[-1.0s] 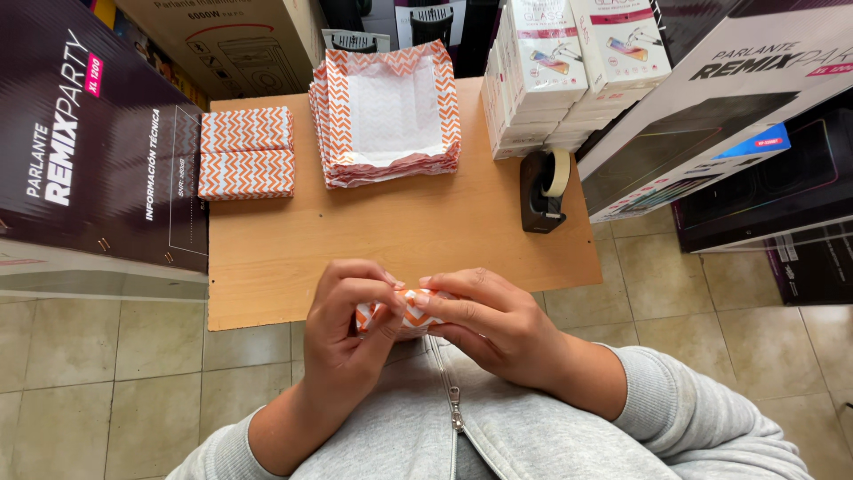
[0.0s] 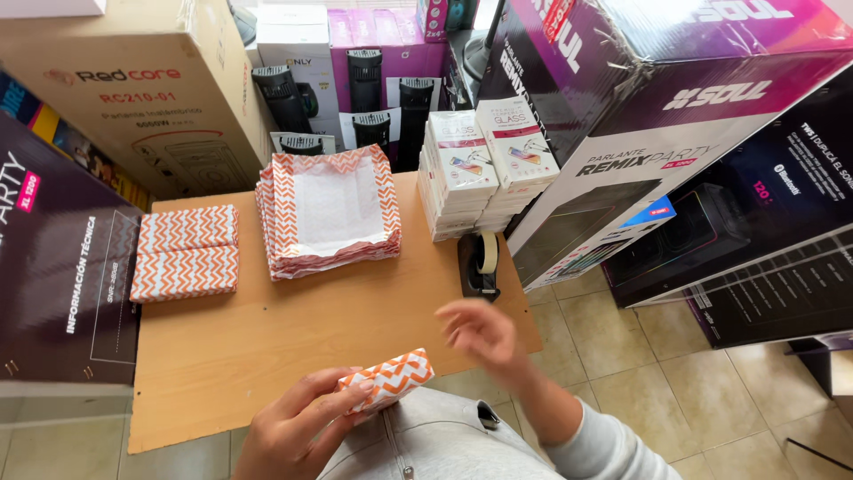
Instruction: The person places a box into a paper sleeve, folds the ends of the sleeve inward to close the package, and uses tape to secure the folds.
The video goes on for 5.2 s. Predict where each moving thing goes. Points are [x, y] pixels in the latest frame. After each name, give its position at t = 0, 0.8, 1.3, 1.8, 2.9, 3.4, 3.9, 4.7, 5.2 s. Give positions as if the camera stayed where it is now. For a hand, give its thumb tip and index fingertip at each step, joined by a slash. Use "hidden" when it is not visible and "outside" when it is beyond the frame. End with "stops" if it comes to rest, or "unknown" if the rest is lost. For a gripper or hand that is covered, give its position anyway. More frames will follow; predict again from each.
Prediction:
box wrapped in orange zigzag paper: [386, 380] [357, 396] [361, 398] [354, 409] [358, 395] [388, 389] [415, 331] [381, 336] [260, 283]
left hand: [350, 410]/[367, 391] [324, 429]/[334, 411] [328, 430]/[345, 412] [333, 441]/[350, 426] [339, 424]/[319, 410] [356, 417]/[350, 393] [384, 373]/[350, 340] [311, 358]/[311, 312] [147, 399]/[155, 381]
right hand: [461, 338]/[445, 313] [502, 291]/[498, 301] [432, 309]/[435, 316] [372, 404]/[392, 400] [325, 421]/[305, 385] [415, 411]/[397, 362] [456, 311]/[456, 259] [421, 325]/[407, 267] [291, 263]/[308, 249]

